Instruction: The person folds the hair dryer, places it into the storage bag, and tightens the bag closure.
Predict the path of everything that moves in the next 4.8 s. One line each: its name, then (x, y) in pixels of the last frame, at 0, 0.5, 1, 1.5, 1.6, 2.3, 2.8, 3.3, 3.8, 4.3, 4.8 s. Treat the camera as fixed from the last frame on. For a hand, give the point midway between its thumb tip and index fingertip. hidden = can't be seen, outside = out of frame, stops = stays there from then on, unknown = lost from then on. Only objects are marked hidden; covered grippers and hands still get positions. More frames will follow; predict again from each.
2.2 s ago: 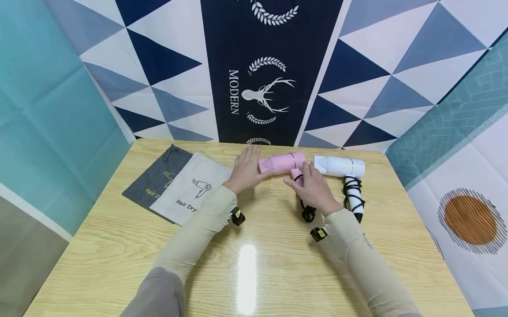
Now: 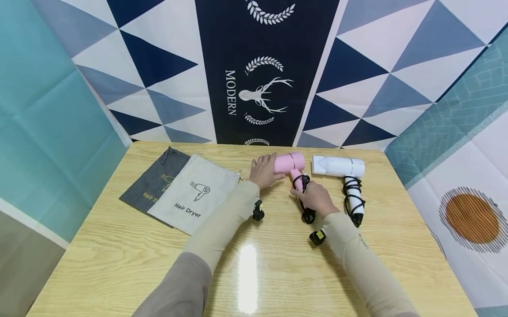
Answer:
pink hair dryer with black cord: (289, 165) (290, 164) (290, 165) (291, 164) (291, 163) (291, 162) (290, 161) (285, 159) (275, 163) (266, 166) (262, 169)
left hand: (289, 164) (287, 164) (288, 164) (288, 163) (288, 162) (289, 163) (287, 162) (283, 162) (274, 167) (266, 171) (262, 176)
right hand: (306, 196) (307, 196) (309, 195) (311, 195) (311, 195) (315, 194) (315, 191) (313, 190) (307, 192) (302, 194) (302, 196)

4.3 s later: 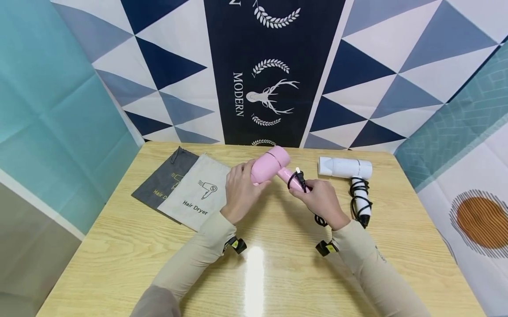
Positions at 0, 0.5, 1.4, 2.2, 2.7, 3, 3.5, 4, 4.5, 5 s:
pink hair dryer with black cord: (271, 166) (267, 169) (261, 179) (260, 182) (259, 183) (258, 184) (258, 183) (257, 184) (259, 183) (261, 181)
right hand: (307, 193) (307, 195) (302, 200) (301, 200) (300, 202) (299, 200) (298, 196) (293, 200) stops

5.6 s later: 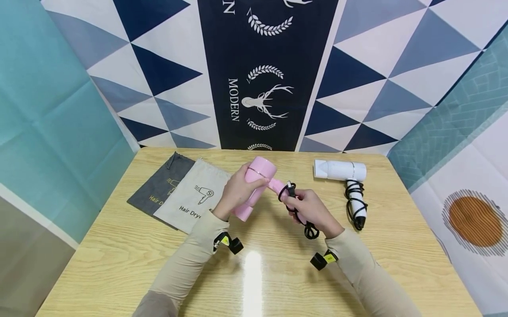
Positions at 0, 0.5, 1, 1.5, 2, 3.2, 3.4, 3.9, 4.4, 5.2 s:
pink hair dryer with black cord: (259, 183) (262, 186) (264, 187) stops
right hand: (292, 201) (290, 194) (290, 194) (289, 192) (288, 192) (284, 190) stops

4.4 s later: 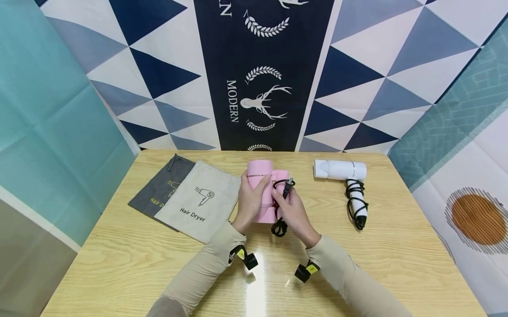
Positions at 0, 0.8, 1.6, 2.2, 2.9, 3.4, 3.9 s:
left hand: (268, 171) (265, 171) (265, 170) (265, 171) (265, 172) (266, 173) (257, 168)
right hand: (283, 190) (281, 191) (283, 194) (283, 191) (285, 190) (289, 189) (295, 187)

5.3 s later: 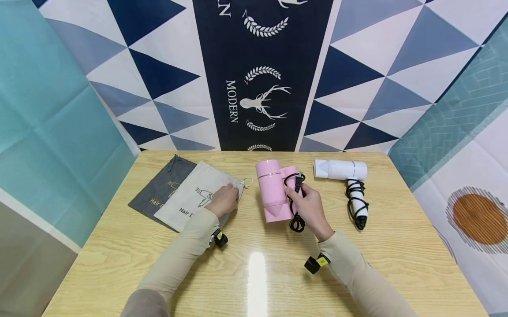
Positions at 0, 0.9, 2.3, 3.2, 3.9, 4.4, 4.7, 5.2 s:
pink hair dryer with black cord: (277, 190) (278, 192) (277, 193) (278, 194) (274, 202) (272, 205) stops
light gray drawstring bag: (198, 200) (198, 202) (199, 203) (216, 200) (222, 203) (226, 203) (228, 203) (231, 200)
left hand: (244, 203) (237, 212) (230, 183) (243, 177) (253, 180) (258, 178) (261, 179) (265, 178)
right hand: (296, 188) (298, 190) (298, 191) (299, 193) (295, 198) (291, 200) stops

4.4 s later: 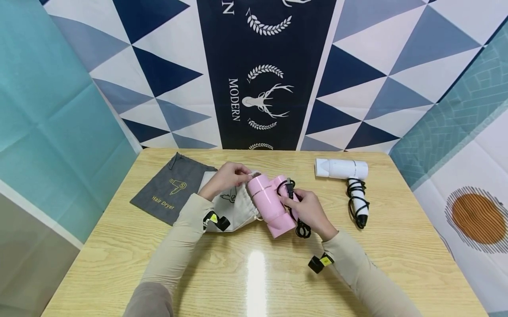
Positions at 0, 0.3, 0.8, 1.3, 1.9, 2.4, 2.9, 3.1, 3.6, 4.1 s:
pink hair dryer with black cord: (274, 203) (273, 205) (272, 204) (267, 207) (267, 211) stops
light gray drawstring bag: (228, 201) (231, 200) (233, 198) (235, 196) (238, 193) (241, 189) stops
left hand: (260, 176) (263, 177) (266, 176) (275, 177) (279, 178) (281, 182) (276, 191) (272, 193) (275, 192) (272, 189)
right hand: (292, 199) (291, 199) (289, 201) (283, 204) (280, 206) (283, 201) (288, 199) (287, 199) (286, 203) (290, 206)

